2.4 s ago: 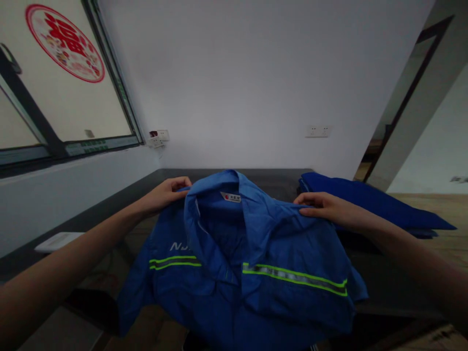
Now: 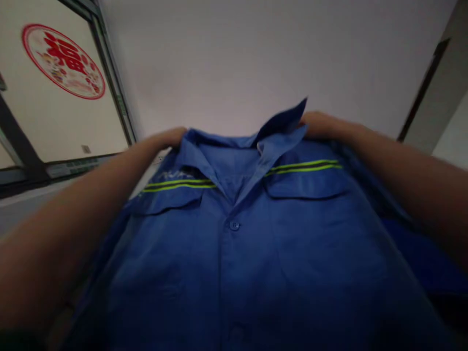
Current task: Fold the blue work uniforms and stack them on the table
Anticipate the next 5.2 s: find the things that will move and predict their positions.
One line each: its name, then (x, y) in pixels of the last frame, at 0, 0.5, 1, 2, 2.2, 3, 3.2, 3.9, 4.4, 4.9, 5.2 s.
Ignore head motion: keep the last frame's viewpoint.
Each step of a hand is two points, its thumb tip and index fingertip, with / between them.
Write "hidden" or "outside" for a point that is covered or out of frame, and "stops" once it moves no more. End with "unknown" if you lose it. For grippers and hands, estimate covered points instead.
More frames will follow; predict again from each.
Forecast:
blue short-sleeved work shirt with reflective stripes: (244, 278) (246, 262) (245, 263) (244, 262) (245, 261) (245, 262) (245, 262) (246, 261) (247, 259) (246, 259) (246, 254)

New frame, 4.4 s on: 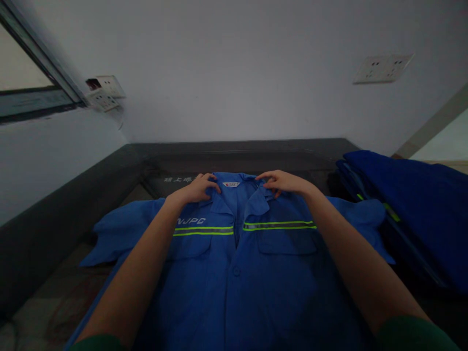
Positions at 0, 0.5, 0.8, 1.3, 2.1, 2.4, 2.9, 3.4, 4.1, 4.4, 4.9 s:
blue short-sleeved work shirt with reflective stripes: (235, 273) (235, 272) (235, 273) (235, 272) (234, 287) (235, 289) (235, 288) (235, 286) (234, 264) (234, 257) (234, 260)
left hand: (208, 197)/(219, 195) (213, 196)/(222, 194) (224, 212)/(232, 207) (229, 211)/(231, 210) (224, 216)/(230, 206) (224, 220)/(231, 208) (230, 217)/(237, 209) (233, 220)/(238, 214) (207, 178)/(205, 172) (215, 177)/(212, 174) (230, 178)/(232, 174)
right hand: (263, 187)/(254, 181) (256, 197)/(249, 192) (245, 203)/(238, 199) (233, 214)/(232, 213) (242, 199)/(239, 196) (236, 228)/(231, 218) (243, 217)/(237, 208) (246, 222)/(237, 213) (253, 178)/(253, 174) (256, 174)/(252, 172) (254, 172)/(253, 175)

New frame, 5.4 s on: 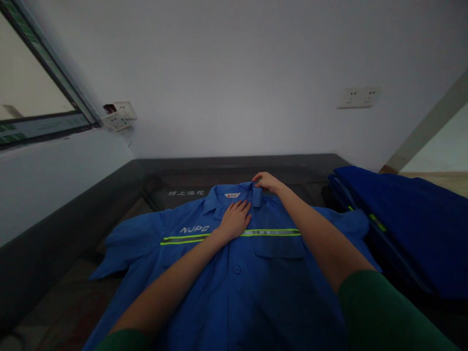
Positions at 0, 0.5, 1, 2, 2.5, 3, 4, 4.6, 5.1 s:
left hand: (250, 215)/(251, 205) (250, 215)/(251, 205) (236, 204)/(239, 198) (216, 188)/(222, 186) (257, 187)/(253, 192) (254, 188)/(253, 185) (255, 195)/(255, 187) (211, 197)/(211, 188) (215, 198)/(208, 187)
right hand: (253, 187)/(251, 182) (261, 199)/(256, 182) (263, 197)/(258, 189) (252, 193)/(250, 191) (320, 208)/(319, 208) (342, 201)/(343, 197) (258, 199)/(253, 191) (249, 196)/(247, 188) (219, 190)/(221, 191)

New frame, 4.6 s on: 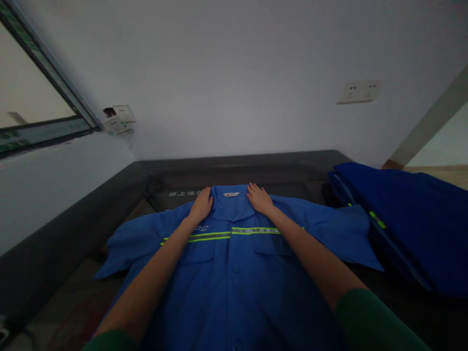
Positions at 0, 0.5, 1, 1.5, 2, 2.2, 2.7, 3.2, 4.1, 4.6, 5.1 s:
blue short-sleeved work shirt with reflective stripes: (235, 273) (236, 271) (236, 265) (236, 265) (236, 268) (236, 267) (236, 274) (236, 274) (235, 290) (234, 285) (234, 281)
right hand: (247, 195)/(246, 187) (218, 189)/(220, 190) (214, 188)/(213, 188) (211, 186)/(215, 186) (212, 186)/(216, 185) (213, 186)/(216, 186) (234, 179)/(232, 175) (251, 199)/(248, 189) (205, 203)/(204, 195) (210, 192)/(211, 184) (212, 190)/(208, 187)

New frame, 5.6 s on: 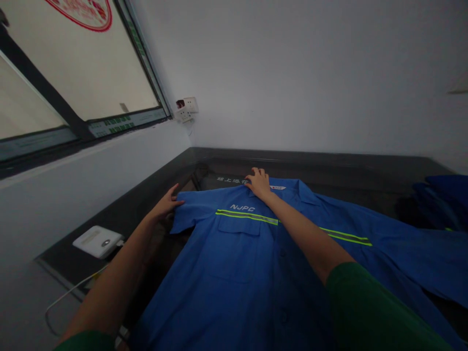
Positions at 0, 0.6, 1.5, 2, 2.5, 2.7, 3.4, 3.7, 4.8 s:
blue short-sleeved work shirt with reflective stripes: (280, 270) (276, 268) (278, 269) (274, 275) (274, 275) (274, 275) (274, 275) (268, 285) (269, 257)
left hand: (187, 200)/(178, 184) (183, 201)/(183, 194) (191, 202)/(193, 196) (192, 202)/(193, 195) (215, 206)/(216, 197) (214, 207)/(215, 198) (285, 255)/(291, 238) (286, 251)/(289, 236) (309, 195)/(306, 183)
right hand: (245, 184)/(246, 180) (240, 183)/(237, 182) (225, 195)/(225, 187) (226, 192)/(227, 182) (236, 201)/(236, 191) (293, 224)/(284, 212) outside/(450, 286) outside/(465, 314) (328, 194)/(321, 192)

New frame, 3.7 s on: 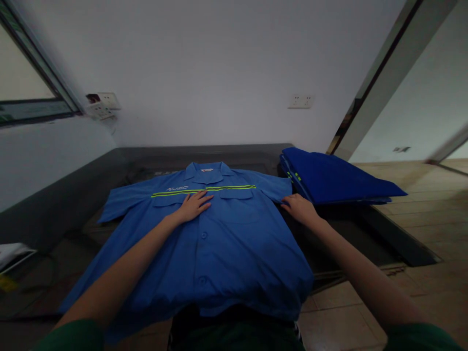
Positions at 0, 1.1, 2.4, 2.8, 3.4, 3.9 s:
blue short-sleeved work shirt with reflective stripes: (204, 234) (208, 222) (209, 220) (208, 227) stops
left hand: (209, 203)/(213, 196) (227, 170)/(225, 162) (229, 173)/(228, 166) (229, 173)/(228, 165) (229, 172)/(227, 166) (227, 169)/(229, 161)
right hand: (284, 203)/(284, 202) (236, 165)/(233, 166) (237, 163)/(234, 164) (241, 172)/(239, 167) (254, 178)/(251, 172) (278, 219)/(272, 205)

